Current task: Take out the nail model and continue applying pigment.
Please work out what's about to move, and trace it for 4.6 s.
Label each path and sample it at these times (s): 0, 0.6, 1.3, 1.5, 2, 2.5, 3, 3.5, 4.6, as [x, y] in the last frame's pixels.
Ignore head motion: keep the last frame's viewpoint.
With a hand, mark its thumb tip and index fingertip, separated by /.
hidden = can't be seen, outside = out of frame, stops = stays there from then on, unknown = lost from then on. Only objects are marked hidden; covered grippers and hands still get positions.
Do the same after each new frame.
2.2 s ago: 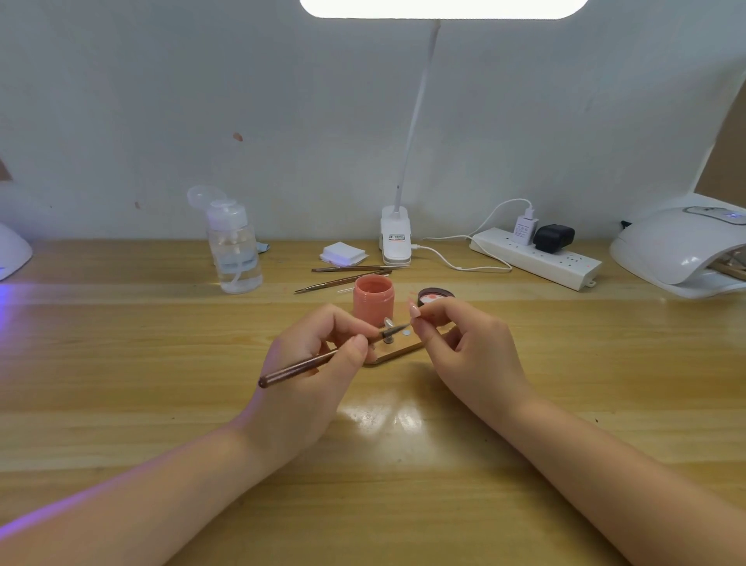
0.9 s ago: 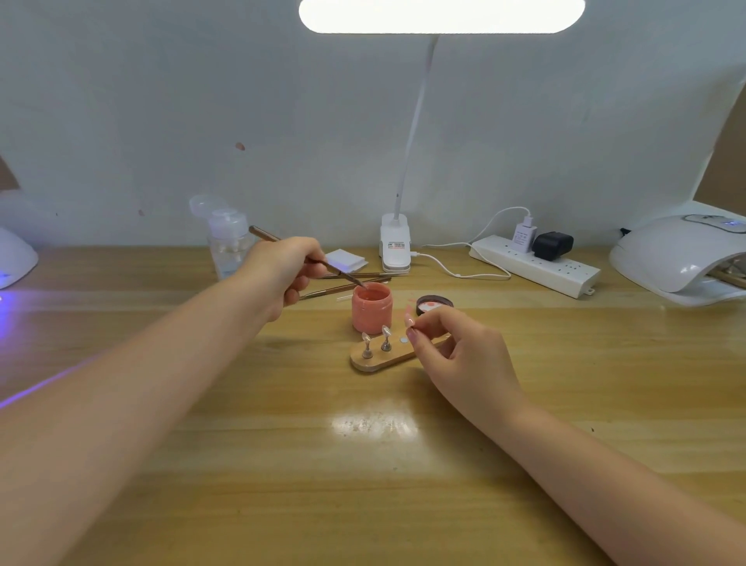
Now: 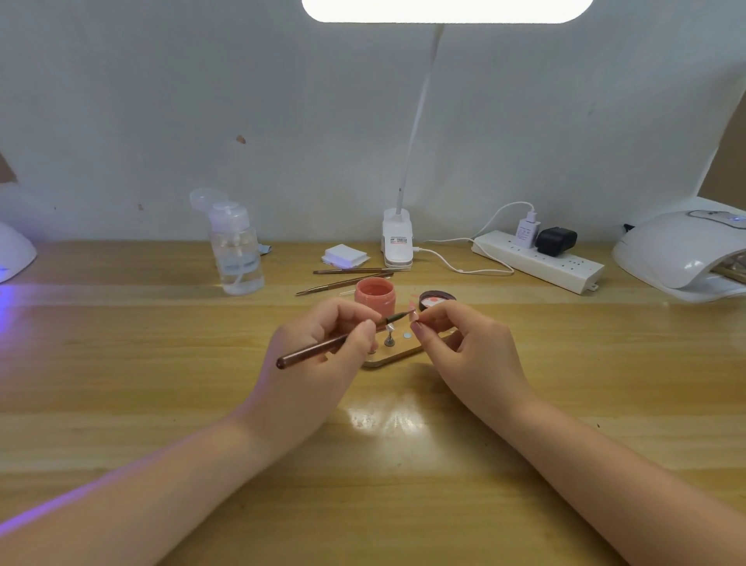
brown nail art brush: [346, 338] [348, 342] [343, 352] [345, 360] [333, 350] [343, 350] [345, 353] [339, 356] [324, 315]
nail tip on metal holder: [414, 316] [416, 315] [410, 312] [411, 312] [412, 312] [411, 309] [413, 311] [415, 308] [422, 283]
left hand: [371, 329]/[382, 325] [375, 330]/[386, 315] [372, 334]/[381, 324] [375, 343]/[385, 335] [365, 334]/[373, 329] [372, 336]/[383, 329] [376, 337]/[384, 331] [372, 338]/[380, 331] [353, 298]/[367, 295]
right hand: [415, 329]/[413, 325] [417, 320]/[414, 318] [410, 320]/[408, 314] [410, 322]/[407, 315] [410, 320]/[408, 314] [411, 323]/[407, 314] [412, 320]/[411, 304] [412, 318]/[411, 310] [423, 286]/[422, 287]

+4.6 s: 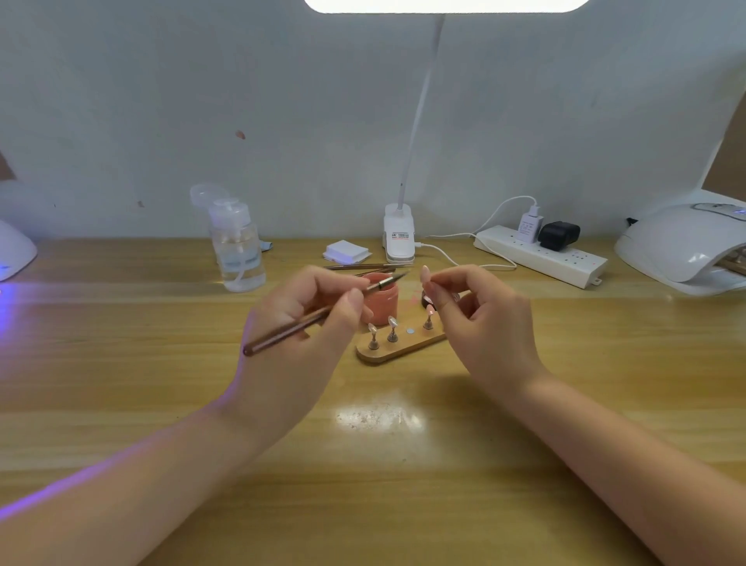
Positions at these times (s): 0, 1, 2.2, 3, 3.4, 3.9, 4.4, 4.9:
brown nail art brush: [328, 310] [330, 234] [355, 331] [352, 335] [350, 337] [344, 340] [350, 324] [351, 330]
nail tip on metal holder: [425, 278] [422, 299] stops
left hand: [356, 293]/[371, 290] [337, 235]/[340, 243] [380, 322]/[389, 313] [382, 323]/[387, 317] [383, 324]/[386, 322] [372, 321]/[379, 320] [378, 311]/[381, 307] [379, 316]/[380, 314]
right hand: [426, 281]/[425, 282] [423, 310]/[419, 302] stops

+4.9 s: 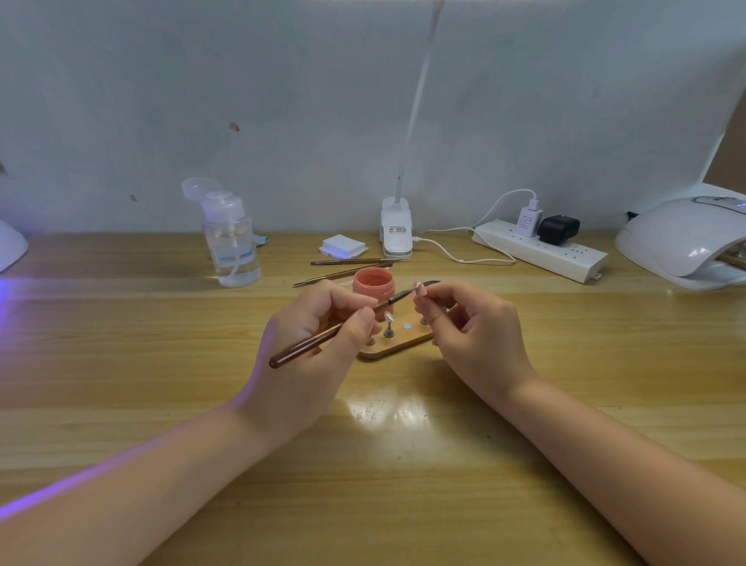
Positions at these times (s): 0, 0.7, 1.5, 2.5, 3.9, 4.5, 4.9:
brown nail art brush: [345, 326] [345, 327] [331, 311] [336, 313] [351, 237] [298, 225] [289, 289]
nail tip on metal holder: [421, 292] [417, 290] [406, 316] hidden hidden hidden hidden
nail tip on metal holder: [389, 326] [389, 326] [389, 326] [389, 327] [390, 326] [395, 318] [396, 309]
left hand: [374, 311]/[375, 309] [370, 314]/[376, 311] [348, 298]/[355, 294] [354, 295]/[362, 298] [355, 243]/[355, 246] [305, 222]/[310, 227] [304, 275]/[325, 277]
right hand: [418, 302]/[414, 295] [421, 302]/[418, 293] [406, 316]/[407, 321] [390, 323]/[388, 322] [388, 331]/[395, 333] [390, 325]/[399, 326] [394, 318]/[396, 314]

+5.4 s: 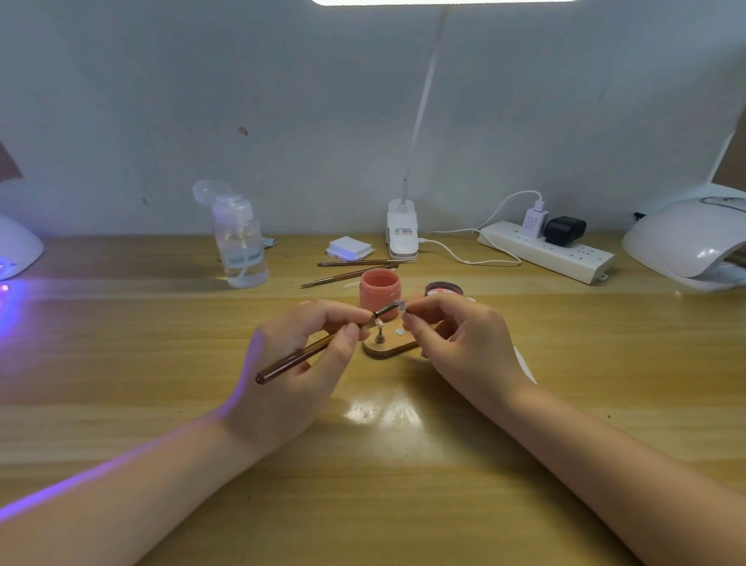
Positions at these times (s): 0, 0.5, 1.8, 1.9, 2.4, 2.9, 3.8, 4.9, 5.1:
brown nail art brush: [332, 340] [325, 344] [311, 294] [312, 273] [365, 234] [316, 238] [298, 253] [345, 343] [338, 340]
nail tip on metal holder: [403, 310] [407, 309] [412, 301] stops
left hand: [354, 324]/[371, 312] [351, 325]/[368, 324] [330, 279]/[347, 281] [327, 260]/[342, 263] [372, 239]/[364, 254] [323, 238]/[338, 244] [324, 242]/[329, 241] [377, 328]/[384, 319] [371, 324]/[378, 315]
right hand: [407, 317]/[402, 311] [408, 317]/[402, 311] [413, 310]/[408, 301] [413, 309]/[412, 295] [411, 309]/[407, 305] stops

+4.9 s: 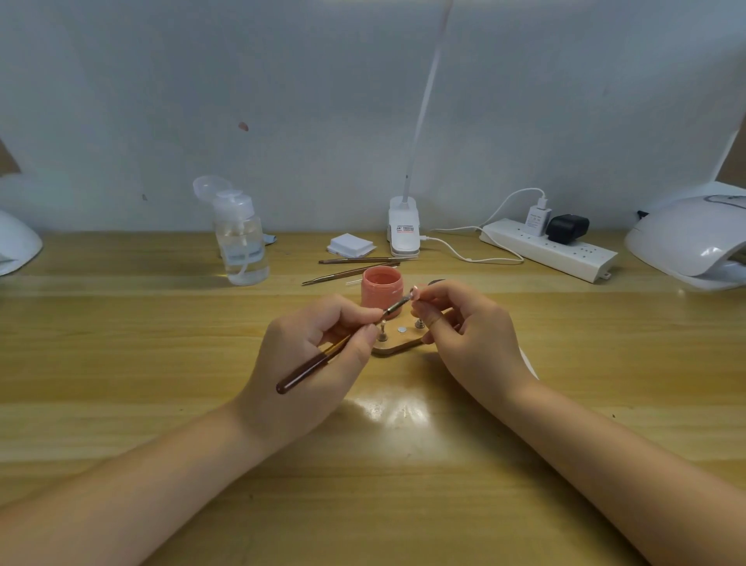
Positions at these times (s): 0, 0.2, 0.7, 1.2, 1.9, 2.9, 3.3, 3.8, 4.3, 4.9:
brown nail art brush: [347, 341] [341, 338] [346, 334] [341, 336] [335, 344] [340, 341] [335, 343] [334, 337] [330, 318] [332, 310]
nail tip on metal holder: [415, 295] [415, 295] [416, 295] [418, 293] [416, 295] [415, 296] [416, 295] [423, 292] [422, 292] [402, 313]
left hand: [380, 326]/[387, 316] [374, 321]/[381, 312] [373, 322]/[384, 310] [369, 321]/[379, 312] [371, 318]/[379, 317] [374, 323]/[381, 321] [369, 322]/[376, 324] [372, 318]/[377, 315] [354, 304]/[363, 297] [354, 291]/[363, 286]
right hand: [417, 307]/[411, 299] [416, 306]/[410, 298] [417, 306]/[411, 297] [417, 304]/[411, 297] [416, 307]/[412, 297] [415, 306]/[413, 301] [418, 307]/[412, 300] [420, 304]/[417, 296] [419, 303]/[417, 290] [408, 318]/[403, 318]

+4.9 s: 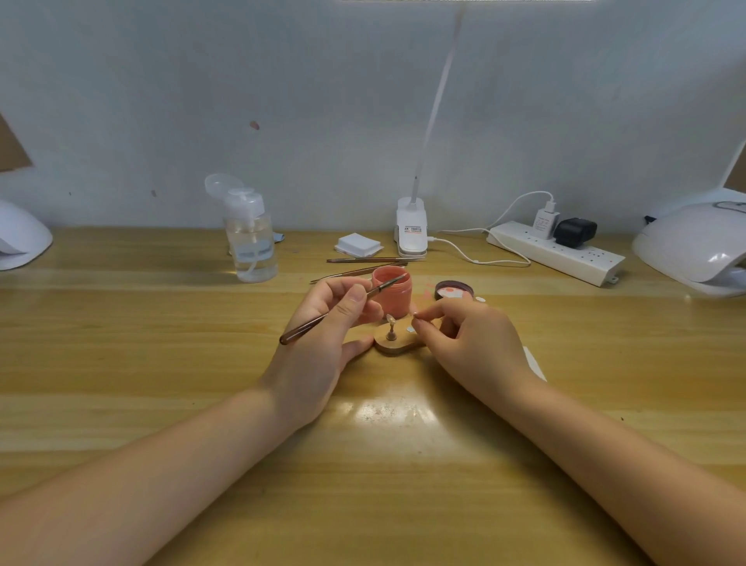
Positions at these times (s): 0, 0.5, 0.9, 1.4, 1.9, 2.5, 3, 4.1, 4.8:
brown nail art brush: [344, 308] [348, 311] [349, 314] [350, 317] [327, 305] [371, 227] [357, 227] [333, 319] [344, 341]
nail tip on metal holder: [390, 329] [390, 329] [390, 329] [401, 330] [412, 330] [415, 319] [417, 320] [419, 308] [417, 312]
left hand: [366, 290]/[375, 285] [371, 295]/[376, 287] [373, 300]/[381, 291] [372, 306]/[383, 293] [347, 293]/[354, 286] [378, 225]/[378, 235] [364, 233]/[366, 236] [362, 308]/[368, 306] [376, 325]/[384, 325]
right hand: [417, 318]/[412, 318] [417, 319]/[417, 317] [409, 321]/[413, 319] [396, 331]/[391, 326] [409, 334]/[411, 332] [415, 328]/[414, 325] [414, 326]/[414, 324] [414, 318]/[414, 312] [416, 319]/[414, 312]

